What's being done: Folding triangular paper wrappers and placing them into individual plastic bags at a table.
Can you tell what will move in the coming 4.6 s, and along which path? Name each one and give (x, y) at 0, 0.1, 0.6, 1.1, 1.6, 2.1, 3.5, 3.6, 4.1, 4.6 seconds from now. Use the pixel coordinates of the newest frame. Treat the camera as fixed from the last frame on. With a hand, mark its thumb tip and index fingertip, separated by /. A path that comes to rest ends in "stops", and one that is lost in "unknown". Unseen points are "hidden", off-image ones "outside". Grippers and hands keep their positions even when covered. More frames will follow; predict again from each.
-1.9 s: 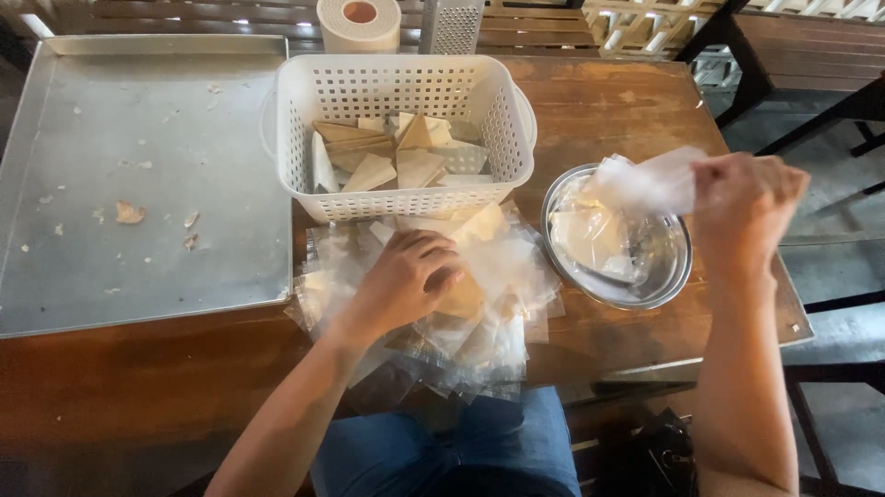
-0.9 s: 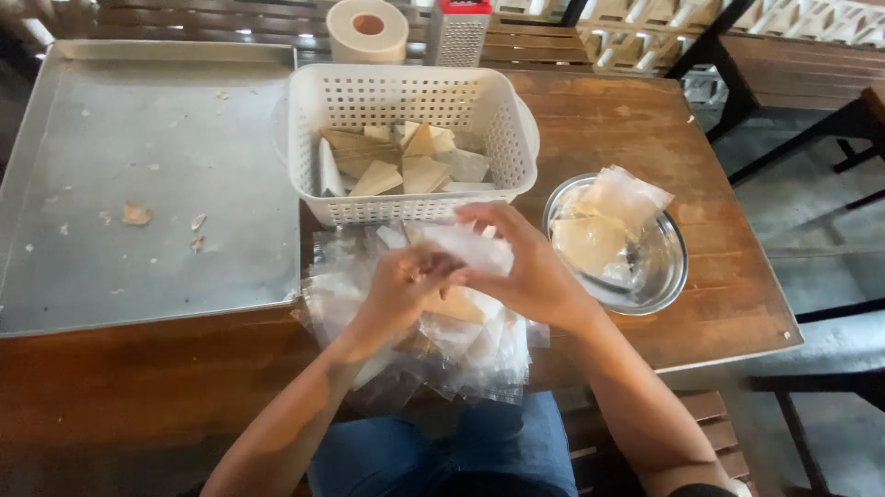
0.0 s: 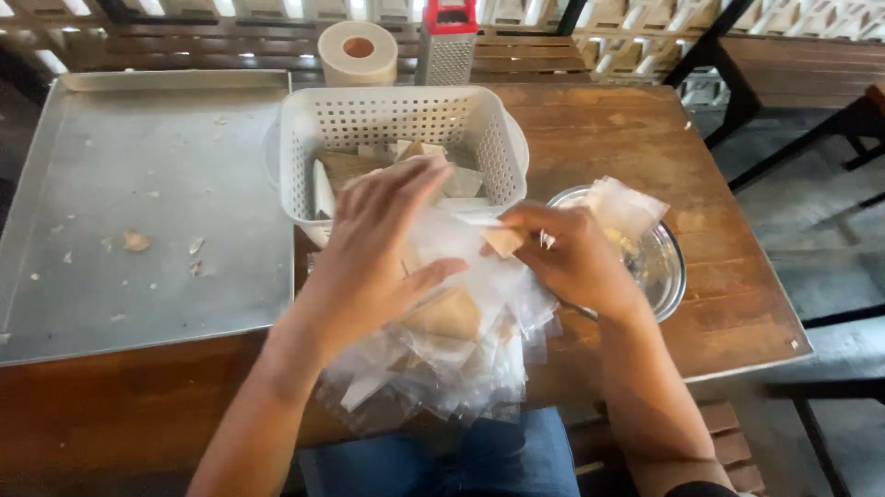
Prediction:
clear plastic bag: (463, 248) (467, 246) (434, 216) (438, 198) (438, 202) (353, 150) (453, 215) (460, 221) (468, 202) (445, 180)
brown triangular paper wrapper: hidden hidden hidden hidden hidden hidden (487, 96) (485, 99) (469, 111) (585, 64)
left hand: (460, 265)/(443, 170) (460, 265)/(459, 158) (412, 194)/(418, 197) (431, 174)/(435, 177) (435, 188)/(432, 167) (324, 137)/(305, 115) (395, 193)/(412, 188) (414, 203)/(425, 201) (447, 191)/(453, 190) (429, 172)/(433, 174)
right hand: (494, 241)/(511, 262) (486, 229)/(528, 261) (463, 182)/(466, 197) (460, 176)/(462, 168) (463, 189)/(462, 152) (457, 145)/(450, 134) (529, 82)/(533, 85) (532, 79)/(536, 88) (487, 124)/(498, 115) (607, 75)/(658, 38)

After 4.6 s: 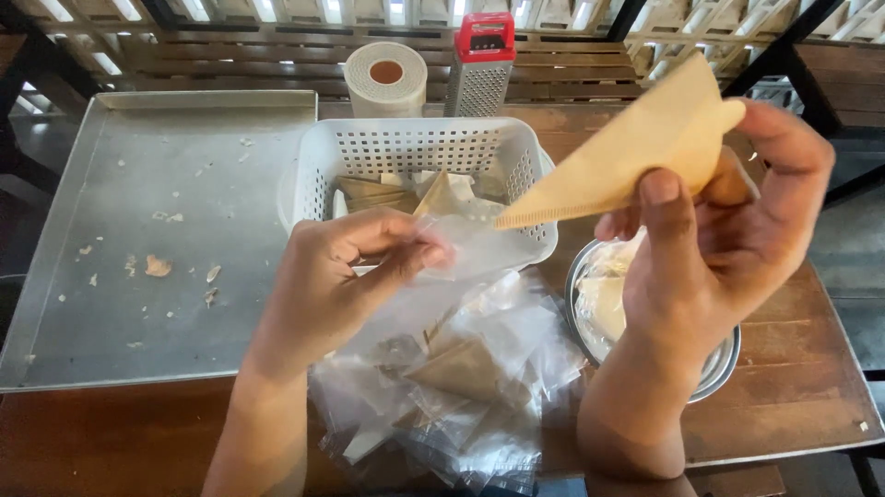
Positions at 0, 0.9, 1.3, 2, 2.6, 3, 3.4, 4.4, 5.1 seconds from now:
clear plastic bag: (456, 265) (462, 267) (456, 269) (454, 284) (456, 295) (446, 295) (444, 286) (468, 253) (464, 250)
brown triangular paper wrapper: (636, 149) (586, 152) (541, 175) (490, 214) (463, 243) (450, 250) (448, 260) (451, 267) (447, 272)
left hand: (437, 260)/(444, 254) (438, 265)/(449, 251) (444, 268)/(454, 251) (434, 239)/(447, 233) (435, 225)/(440, 250) (427, 217)/(408, 265) (420, 212)/(398, 268) (424, 221)/(450, 228) (415, 216)/(430, 253)
right hand: (664, 170)/(739, 127) (616, 168)/(669, 137) (598, 182)/(624, 158) (533, 205)/(552, 198) (516, 213)/(520, 215) (486, 236)/(498, 221) (482, 240)/(486, 242) (500, 234)/(521, 230) (509, 236)/(522, 230)

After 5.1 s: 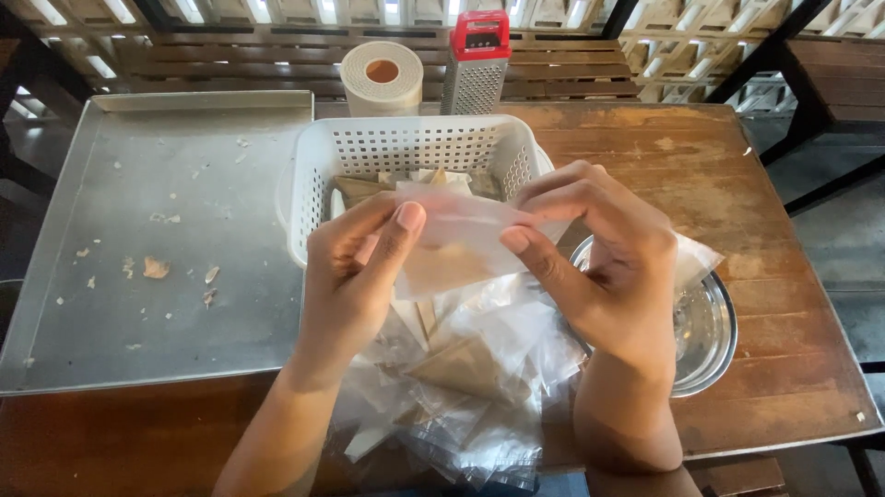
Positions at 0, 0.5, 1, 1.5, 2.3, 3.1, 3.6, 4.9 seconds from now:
clear plastic bag: (463, 244) (512, 210) (512, 312) (506, 318) (493, 355) stops
brown triangular paper wrapper: (447, 266) (479, 267) (469, 330) (466, 334) (473, 341) stops
clear plastic bag: hidden hidden hidden hidden (665, 251) (651, 245) (657, 250) (688, 252)
left hand: (413, 211)/(429, 248) (490, 285)/(502, 224) (472, 341)/(491, 279) (449, 335)/(446, 293) (438, 326)/(441, 269) (450, 330)/(451, 280) (452, 331)/(453, 284) (496, 370)/(528, 345)
right hand: (507, 230)/(520, 224) (597, 184)/(612, 183) (716, 155)/(706, 156) (659, 166)/(658, 168) (705, 231)/(710, 230) (666, 262)/(673, 255) (667, 261)/(679, 245) (757, 240)/(753, 257)

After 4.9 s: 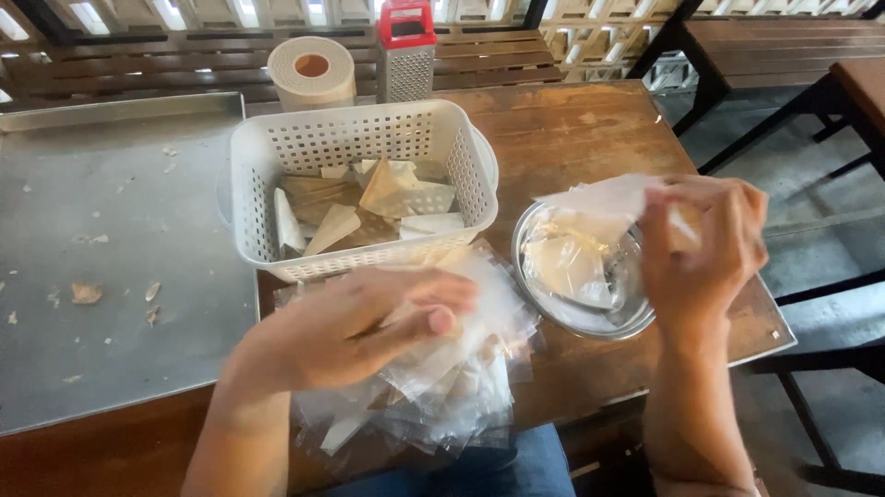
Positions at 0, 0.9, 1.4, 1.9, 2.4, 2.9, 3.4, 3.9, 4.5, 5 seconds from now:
clear plastic bag: (608, 202) (391, 233) (376, 256) (383, 250) (393, 269) (389, 267) (384, 258) (395, 247) (390, 250) (393, 255)
left hand: (446, 317)/(479, 302) (411, 284)/(424, 221) (374, 290)/(392, 225) (379, 285)/(379, 252) (398, 262)/(400, 267) (394, 258)/(399, 258) (388, 256)/(391, 259) (390, 253)/(398, 244) (387, 256)/(390, 251) (387, 245)/(393, 257)
right hand: (661, 183)/(659, 198) (429, 249)/(460, 122) (404, 246)/(394, 202) (414, 230)/(420, 223) (417, 206)/(474, 229) (418, 214)/(424, 234) (409, 220)/(419, 217) (407, 212)/(405, 200) (402, 219)/(454, 248) (397, 230)/(438, 250)

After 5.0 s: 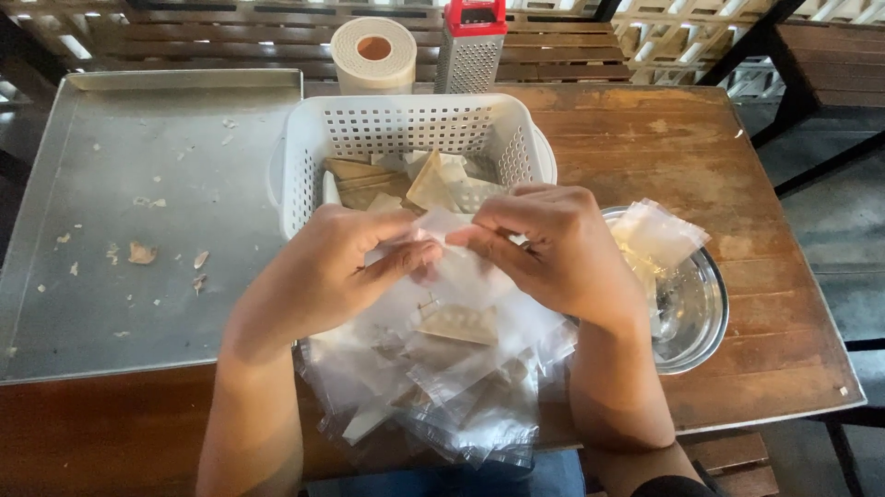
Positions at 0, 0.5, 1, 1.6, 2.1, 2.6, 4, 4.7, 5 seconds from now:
clear plastic bag: (442, 262) (443, 266) (444, 267) (453, 263) (447, 261) (389, 178) (342, 171) (337, 177) (334, 179)
left hand: (439, 255)/(442, 265) (446, 260)/(453, 256) (451, 260)/(448, 265) (452, 260)/(448, 259) (448, 261)/(452, 243) (368, 169)/(373, 167) (316, 166)/(325, 164) (309, 167)/(322, 166) (304, 169)/(312, 178)
right hand: (452, 240)/(492, 265) (450, 238)/(454, 234) (449, 244)/(442, 216) (476, 214)/(466, 221) (462, 229)/(456, 217) (452, 198)/(451, 199) (440, 189)/(433, 180) (442, 147)/(429, 134) (441, 135)/(426, 120)

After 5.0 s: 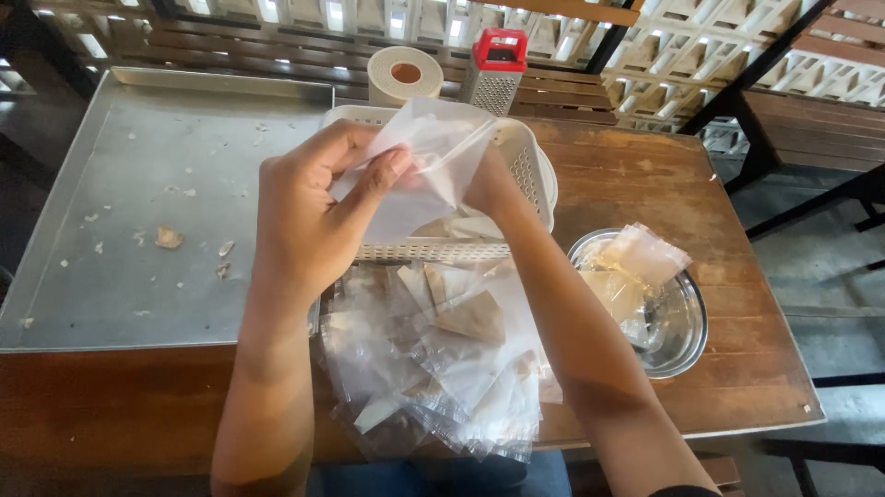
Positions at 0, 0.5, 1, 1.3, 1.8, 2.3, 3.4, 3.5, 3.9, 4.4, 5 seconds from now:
clear plastic bag: (422, 166) (437, 170) (471, 209) (472, 187) (479, 194) (492, 211) (492, 222) (498, 223) (492, 219) (518, 182) (536, 162)
brown triangular paper wrapper: hidden hidden (504, 157) (576, 116) (588, 133) (544, 152) (497, 187) (489, 192) (480, 218) (511, 203) (518, 204)
left hand: (404, 154)/(400, 165) (420, 167)/(417, 160) (439, 210)/(457, 194) (449, 190)/(447, 180) (461, 198)/(460, 200) (473, 210)/(472, 206) (464, 171)/(446, 215) (463, 168)/(434, 214) (458, 167)/(438, 218) (504, 235)/(501, 207) (512, 265)/(509, 213)
right hand: (468, 153)/(455, 139) (495, 172)/(475, 165) (502, 167)/(515, 123) (590, 131)/(602, 131) (610, 145)/(622, 149) (571, 161)/(586, 167) (525, 173)/(527, 159) (523, 181)/(527, 163) (517, 188)/(518, 182) (569, 147)/(569, 155) (613, 137)/(623, 112)

